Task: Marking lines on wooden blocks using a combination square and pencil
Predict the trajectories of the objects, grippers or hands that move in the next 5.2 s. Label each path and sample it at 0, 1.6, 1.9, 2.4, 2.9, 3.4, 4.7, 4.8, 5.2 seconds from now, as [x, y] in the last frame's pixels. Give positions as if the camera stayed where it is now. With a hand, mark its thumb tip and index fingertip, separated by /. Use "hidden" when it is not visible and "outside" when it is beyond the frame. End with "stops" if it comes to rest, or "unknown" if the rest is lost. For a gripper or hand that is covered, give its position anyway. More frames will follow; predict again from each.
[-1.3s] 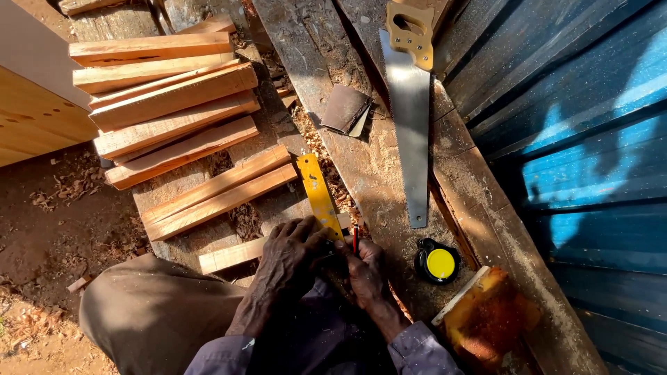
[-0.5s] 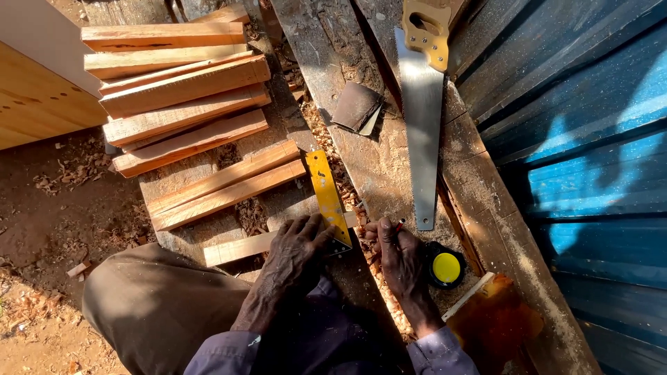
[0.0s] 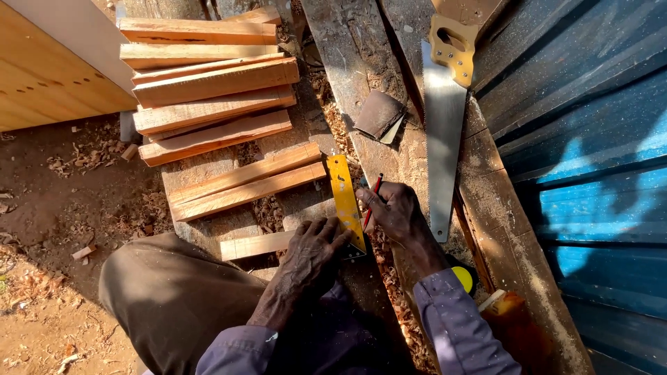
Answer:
yellow square with black handle: [346, 205] hidden [406, 200] [390, 192] [364, 215] [342, 214] [350, 214] [350, 213] [355, 213]
red pencil: [372, 201] hidden [436, 239] [421, 234] [397, 257] [374, 258] [389, 264] stops
wooden block: [292, 240] [234, 149] [223, 130] stops
wooden block: [249, 192] [249, 192] [249, 192] [253, 208] [298, 251] [303, 252] [311, 252] [312, 251] [321, 251]
left hand: [340, 258]/[353, 230] [218, 164]/[222, 144] [234, 151]/[226, 136] [276, 224]/[277, 212] [316, 254]/[324, 232] [349, 275]/[355, 238] [352, 271]/[356, 235] stops

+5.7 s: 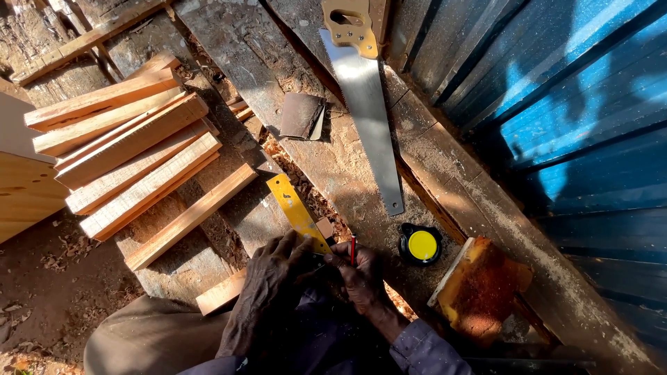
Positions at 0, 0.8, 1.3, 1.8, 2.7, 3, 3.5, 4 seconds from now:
yellow square with black handle: [299, 217] [301, 216] [302, 218] [302, 215] [345, 202] [336, 207] [296, 213] [295, 210]
red pencil: [352, 251] [353, 251] [349, 222] [326, 208] [390, 231] [383, 240] [343, 241] [344, 240]
left hand: [316, 274]/[313, 237] [319, 271]/[313, 238] [316, 274]/[313, 237] [311, 275]/[314, 241] [279, 275]/[275, 259] [280, 262]/[273, 252] [314, 270]/[305, 233] [312, 263]/[307, 234]
right hand: [325, 255]/[324, 256] [326, 255]/[327, 256] [339, 211]/[337, 232] [314, 211]/[313, 216] [369, 240]/[368, 238] [364, 251]/[363, 250] [325, 246]/[323, 245] [324, 242]/[324, 244]

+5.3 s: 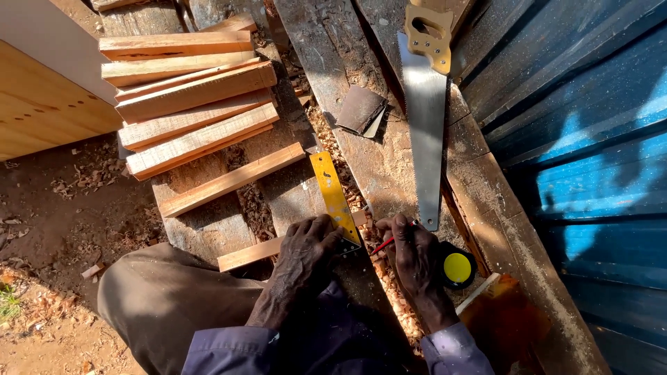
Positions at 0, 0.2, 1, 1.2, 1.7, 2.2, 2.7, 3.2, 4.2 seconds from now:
yellow square with black handle: [336, 201] [335, 202] [336, 203] [335, 203] [380, 209] [341, 210] [339, 201] stops
red pencil: [386, 244] [379, 216] [389, 247] [392, 232] [414, 246] [375, 246] [377, 240] stops
wooden block: [293, 241] [292, 241] [292, 242] [292, 241] [297, 257] [299, 242] [299, 243] [304, 242] [304, 241]
left hand: [336, 260]/[342, 230] [336, 261]/[343, 232] [338, 254]/[342, 230] [340, 258]/[343, 230] [316, 259]/[308, 253] [322, 248]/[316, 223] [345, 262]/[346, 227] [350, 257]/[352, 229] [349, 256]/[351, 227]
right hand: [394, 214]/[377, 225] [373, 201]/[375, 232] [376, 243]/[372, 246] [381, 234]/[373, 252] [397, 253]/[393, 253] [360, 249]/[358, 252] [355, 237]/[354, 244] [358, 239]/[357, 247] [359, 238]/[353, 240]

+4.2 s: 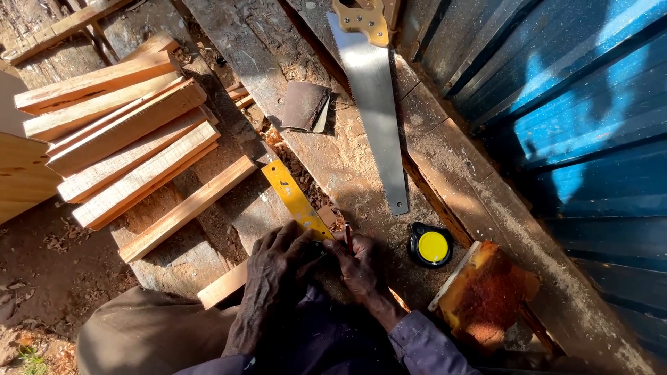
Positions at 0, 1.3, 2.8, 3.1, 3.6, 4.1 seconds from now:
yellow square with black handle: [298, 205] [298, 207] [369, 165] [386, 176] [355, 172] [341, 189]
red pencil: [348, 237] [323, 204] [419, 203] [437, 212] [409, 208] [388, 215]
wooden block: [268, 257] [266, 260] [274, 267] [275, 265] [163, 247] [227, 258]
left hand: [318, 262]/[314, 232] [315, 265]/[312, 234] [284, 256]/[289, 247] [284, 258]/[285, 242] [162, 245]/[166, 245] [250, 249]/[246, 261]
right hand: [325, 241]/[321, 243] [309, 195]/[328, 218] [394, 206]/[396, 207] [410, 214]/[413, 213] [385, 211]/[385, 216] [369, 223]/[369, 221]

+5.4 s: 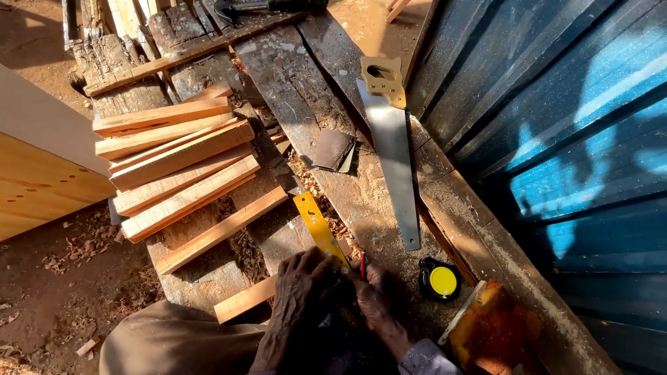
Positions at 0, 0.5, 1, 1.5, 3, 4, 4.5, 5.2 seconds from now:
yellow square with black handle: [321, 232] [323, 232] [323, 232] [322, 233] [325, 236] [324, 236] [323, 236] [337, 239]
red pencil: [363, 266] [363, 266] [363, 266] [362, 266] [391, 248] [366, 261] [363, 265] [379, 272]
left hand: [339, 283]/[335, 254] [334, 289]/[334, 256] [335, 287]/[332, 255] [334, 288]/[333, 255] [338, 288]/[335, 255] [332, 281]/[333, 256] [328, 280]/[318, 258] [315, 279]/[304, 268]
right hand: [341, 270]/[344, 268] [340, 270]/[341, 268] [341, 269]/[341, 267] [341, 269]/[341, 269] [381, 246]/[365, 256] [357, 264]/[353, 252] [345, 270]/[348, 276] [364, 278]/[362, 277]

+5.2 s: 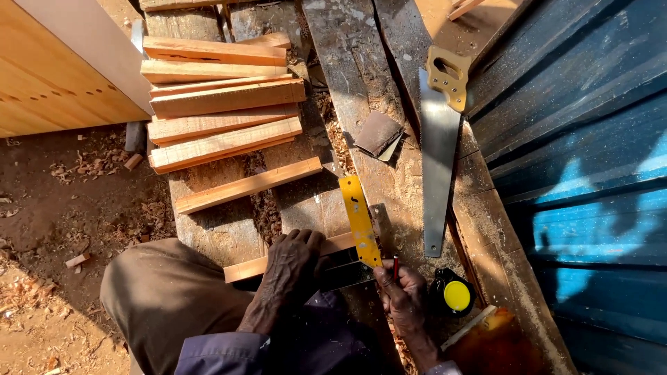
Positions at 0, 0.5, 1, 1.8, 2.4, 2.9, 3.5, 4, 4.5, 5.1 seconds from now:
yellow square with black handle: [361, 226] [344, 215] [347, 213] [346, 217] [347, 216] [347, 217] [346, 217] [352, 241] [354, 241] [345, 216]
red pencil: [395, 270] [378, 257] [381, 257] [395, 260] [387, 220] [384, 245] [405, 249] [381, 271] stops
left hand: [329, 259]/[321, 245] [348, 273]/[352, 245] [350, 271]/[355, 244] [346, 272]/[351, 243] [345, 272]/[353, 245] [347, 266]/[354, 246] [350, 274]/[350, 250] [313, 259]/[316, 248] [318, 249]/[314, 243] [349, 274]/[352, 239]
right hand: [378, 271]/[376, 270] [361, 257]/[359, 259] [364, 255]/[360, 259] [415, 240]/[387, 244] [377, 208]/[381, 232] [374, 241]/[370, 236] [394, 248]/[379, 255] [364, 268]/[364, 263] [369, 262]/[369, 260] [358, 260]/[360, 259]

